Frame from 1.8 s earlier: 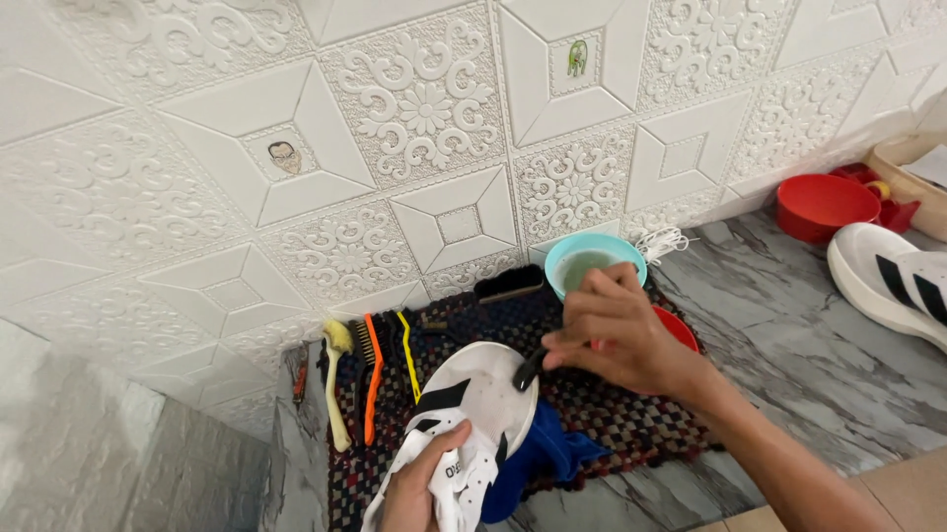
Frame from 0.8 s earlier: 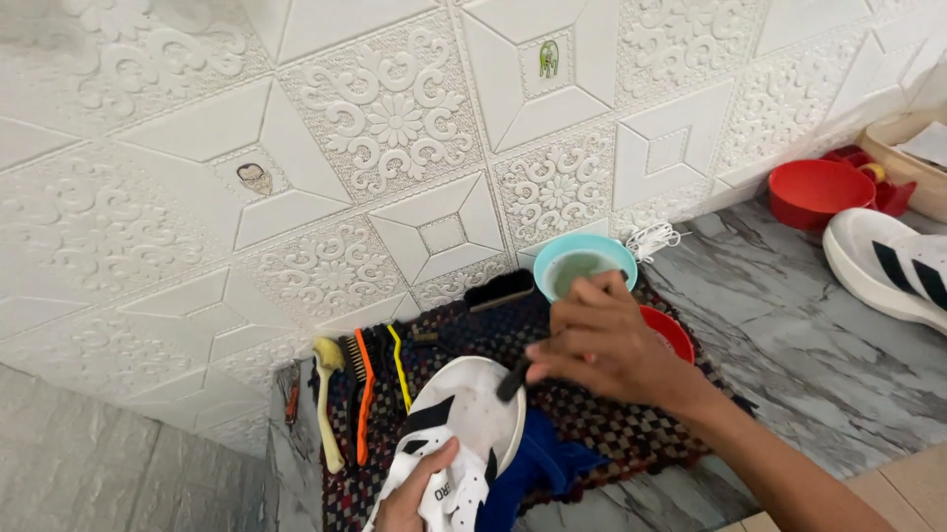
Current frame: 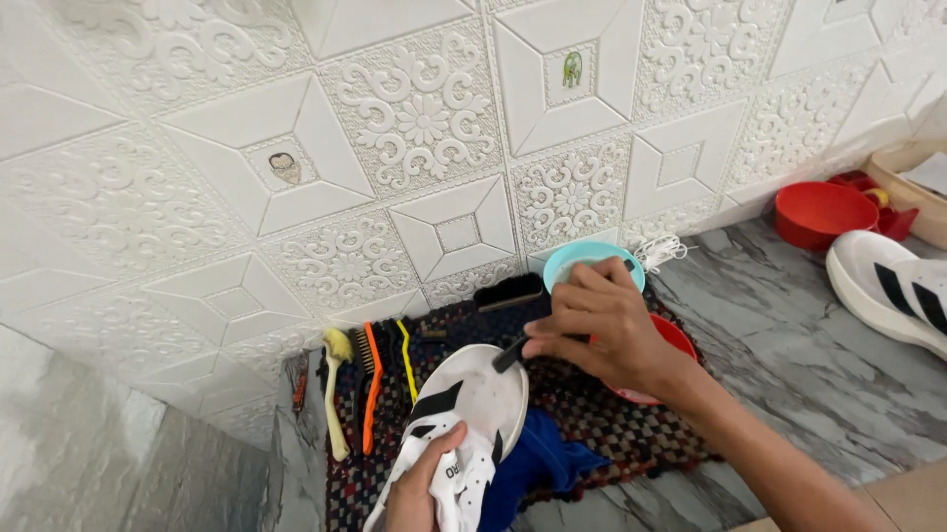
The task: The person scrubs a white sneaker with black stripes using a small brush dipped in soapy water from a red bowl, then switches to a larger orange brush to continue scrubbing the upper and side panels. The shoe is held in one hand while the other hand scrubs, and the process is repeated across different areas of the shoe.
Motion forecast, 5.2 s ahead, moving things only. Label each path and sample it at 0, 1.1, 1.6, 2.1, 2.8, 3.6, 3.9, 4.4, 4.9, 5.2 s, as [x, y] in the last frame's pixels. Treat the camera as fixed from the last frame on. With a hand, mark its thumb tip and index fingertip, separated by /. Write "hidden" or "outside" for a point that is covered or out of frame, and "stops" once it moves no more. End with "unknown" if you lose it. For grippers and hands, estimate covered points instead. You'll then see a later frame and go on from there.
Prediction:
white sneaker with black stripes: [453, 440] [467, 447] [457, 450] [422, 443] [435, 445] [440, 445] [440, 443] [444, 436] stops
small black brush: [525, 346] [527, 376] [533, 372] [658, 324] [623, 338] [534, 349] [543, 349] [519, 349] [519, 354] [521, 326]
left hand: [453, 440]/[467, 424] [475, 473]/[475, 432] [466, 421]/[467, 445] [414, 419]/[448, 412] [424, 418]/[465, 407] [431, 418]/[464, 412] [428, 417]/[465, 408] [448, 416]/[470, 429] [446, 421]/[472, 430] [447, 412]/[460, 428]
right hand: [518, 357]/[526, 339] [521, 382]/[537, 362] [528, 380]/[537, 358] [676, 341]/[661, 313] [636, 352]/[613, 329] [546, 357]/[541, 350] [550, 356]/[544, 343] [502, 371]/[514, 353] [504, 366]/[528, 351] [498, 353]/[518, 341]

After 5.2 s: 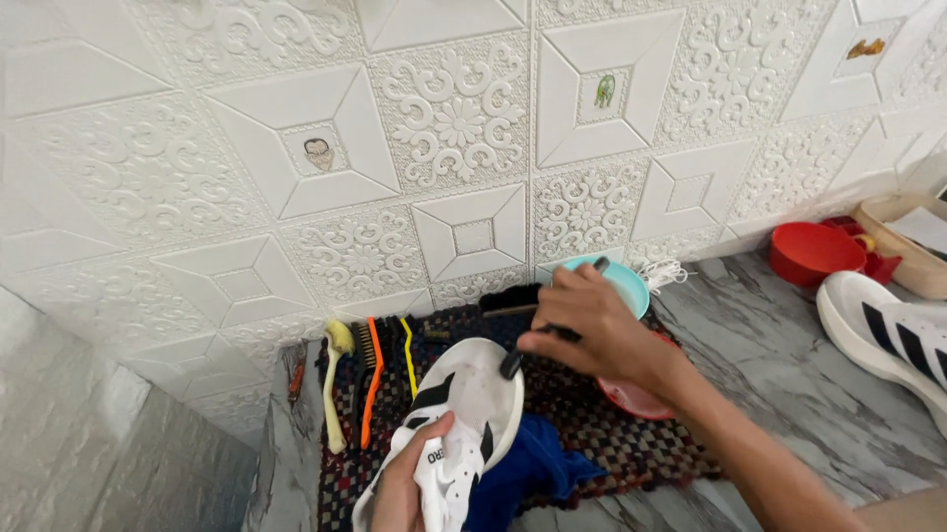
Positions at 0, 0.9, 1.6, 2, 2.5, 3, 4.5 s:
small black brush: [542, 332] [532, 352] [580, 302] [654, 351] [678, 370] [683, 372] [675, 375]
left hand: [454, 412]/[466, 429] [441, 427]/[465, 423] [434, 438]/[448, 423] [448, 421]/[468, 434] [442, 411]/[479, 414] stops
right hand: [519, 356]/[535, 347] [519, 358]/[538, 356] [565, 313]/[572, 306] [663, 358]/[649, 340] [687, 379]/[676, 362] [683, 386]/[681, 372] [681, 386]/[679, 366]

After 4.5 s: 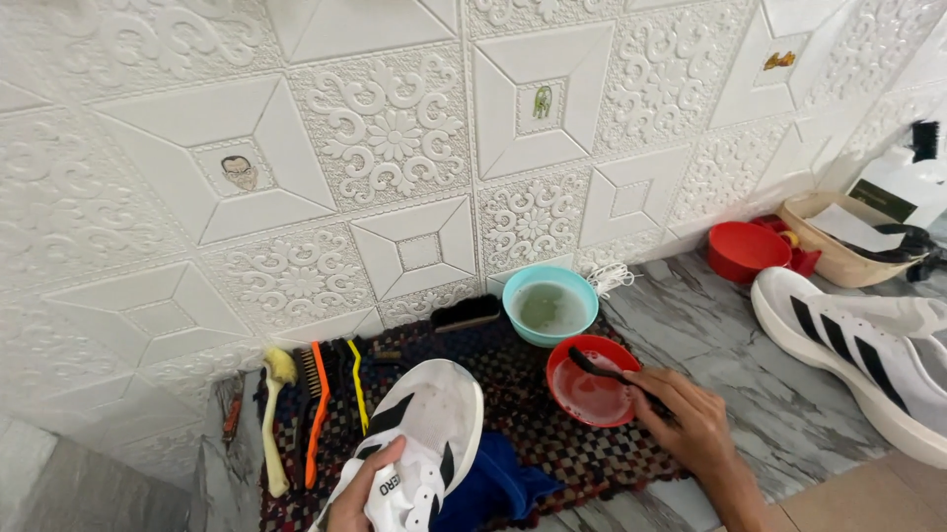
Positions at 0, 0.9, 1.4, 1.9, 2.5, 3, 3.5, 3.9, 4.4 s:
white sneaker with black stripes: [410, 451] [399, 467] [407, 461] [410, 462] [378, 479] [356, 482] [395, 479] [383, 456] [394, 464]
small black brush: [624, 381] [607, 344] [470, 402] [473, 404] [607, 359] [598, 378] [587, 366] [611, 362] [605, 368]
left hand: [397, 439]/[433, 444] [403, 430]/[437, 422] [423, 463]/[428, 438] [437, 474]/[431, 437] [381, 527]/[377, 477] [346, 515]/[347, 463] [374, 465]/[387, 445] [377, 500]/[364, 453] [378, 437]/[412, 427]
right hand: [631, 392]/[627, 372] [633, 357]/[613, 335] [475, 400]/[492, 388] [468, 402]/[494, 388] [614, 377]/[608, 351] [615, 391]/[596, 365] [587, 382]/[579, 360] [611, 370]/[610, 357] [622, 383]/[614, 364]

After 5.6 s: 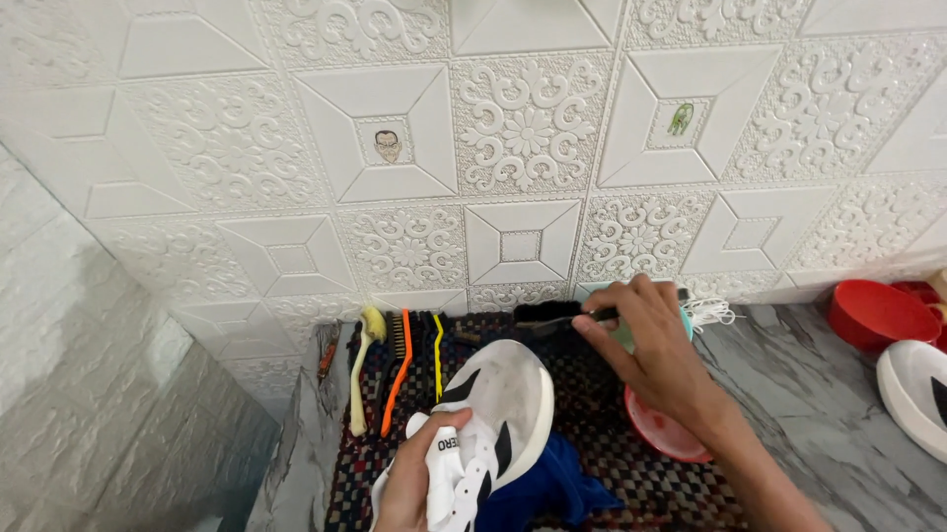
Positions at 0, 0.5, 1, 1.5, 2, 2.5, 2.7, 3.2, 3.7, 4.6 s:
small black brush: [610, 312] [695, 402] [626, 366] [564, 383] [559, 371] [580, 358] [598, 343] [592, 357] [678, 361] [654, 355]
left hand: [471, 410]/[477, 420] [471, 411]/[479, 419] [480, 412]/[474, 430] [483, 417]/[492, 434] [487, 409]/[492, 423] [492, 403]/[497, 418] [496, 402]/[505, 420] [502, 406]/[507, 429] [499, 404]/[490, 435] [513, 399]/[522, 414]
right hand: [583, 327]/[588, 317] [717, 412]/[691, 388] [648, 380]/[633, 368] [567, 394]/[562, 383] [560, 375]/[561, 369] [554, 371]/[557, 366] [563, 357]/[574, 358] [564, 367]/[568, 366] [679, 373]/[682, 356] [660, 370]/[662, 356]

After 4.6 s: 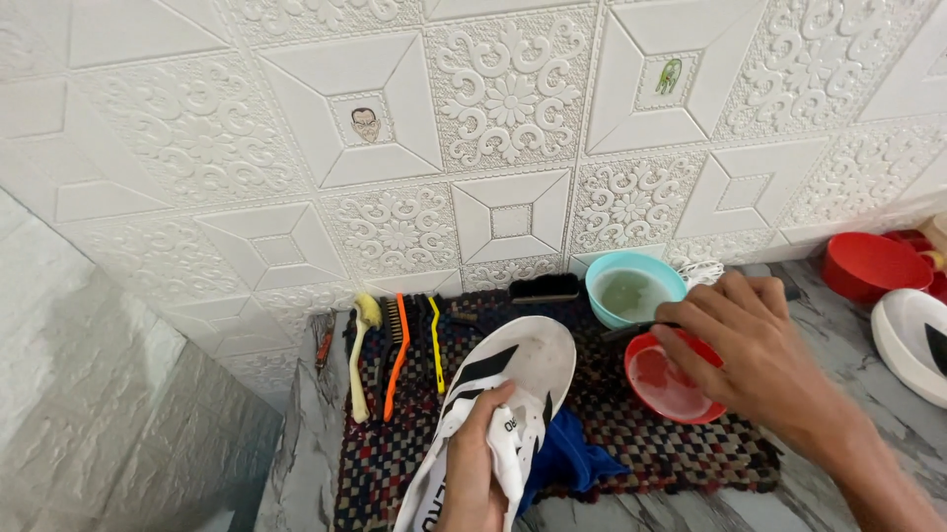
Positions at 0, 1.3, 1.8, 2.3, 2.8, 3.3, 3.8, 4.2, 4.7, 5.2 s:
white sneaker with black stripes: [490, 423] [501, 424] [450, 391] [424, 359] [452, 308] [439, 290] [430, 284] [446, 288] [448, 293] [452, 298]
small black brush: [653, 325] [698, 361] [582, 327] [664, 334] [683, 334] [542, 217] [567, 202] [615, 202] [616, 195] [604, 200]
left hand: [512, 379]/[522, 394] [527, 399]/[531, 398] [521, 373]/[524, 359] [505, 326]/[508, 321] [518, 284]/[506, 294] [505, 266]/[486, 295] [497, 278]/[469, 299] [512, 292]/[491, 317] [517, 293]/[509, 321] [506, 295]/[514, 310]
right hand: [660, 340]/[661, 325] [717, 378]/[701, 352] [589, 349]/[591, 341] [672, 351]/[667, 327] [693, 347]/[682, 327] [551, 225]/[553, 232] [579, 213]/[571, 201] [578, 219]/[585, 219] [581, 205]/[580, 199] [572, 207]/[577, 206]

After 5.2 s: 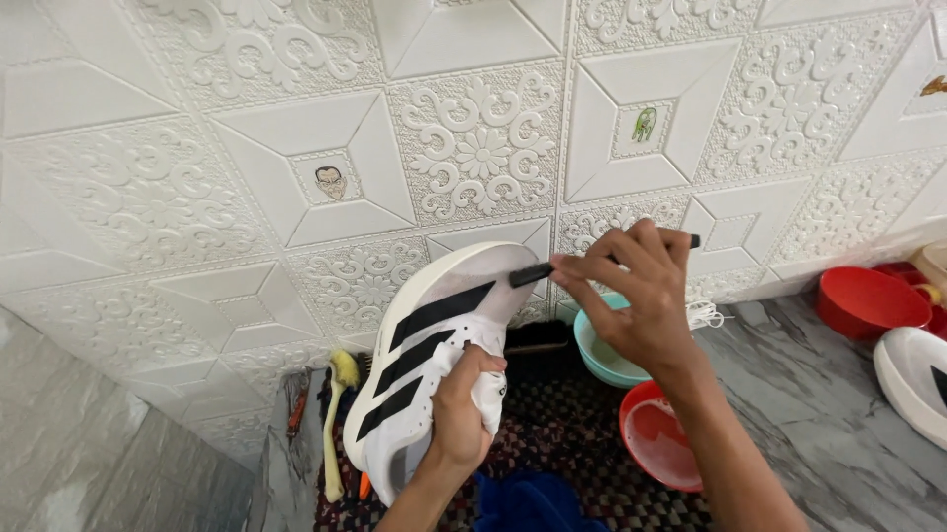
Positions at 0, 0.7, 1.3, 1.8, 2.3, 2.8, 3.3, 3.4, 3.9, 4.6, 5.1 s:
white sneaker with black stripes: [429, 362] [431, 359] [427, 363] [421, 361] [415, 355] [417, 359] [431, 367] [432, 365] [430, 362] [419, 355] [411, 354]
small black brush: [583, 263] [556, 293] [605, 260] [629, 235] [632, 294] [686, 354] [704, 422] [698, 398] [607, 285] [591, 259] [554, 279]
left hand: [488, 357]/[497, 373] [479, 356]/[484, 374] [486, 356]/[485, 376] [478, 355]/[491, 367] [464, 349]/[473, 367] [468, 354]/[470, 376] [491, 359]/[499, 383] [491, 359]/[502, 379] [492, 356]/[510, 378] [490, 356]/[466, 383] [478, 344]/[463, 381]
right hand: [550, 271]/[555, 270] [520, 296]/[523, 298] [567, 261]/[577, 252] [624, 245]/[622, 232] [633, 295]/[621, 292] [686, 358]/[688, 353] [711, 435]/[710, 413] [708, 419]/[703, 394] [582, 292]/[595, 287] [558, 258]/[585, 261] [522, 280]/[545, 281]

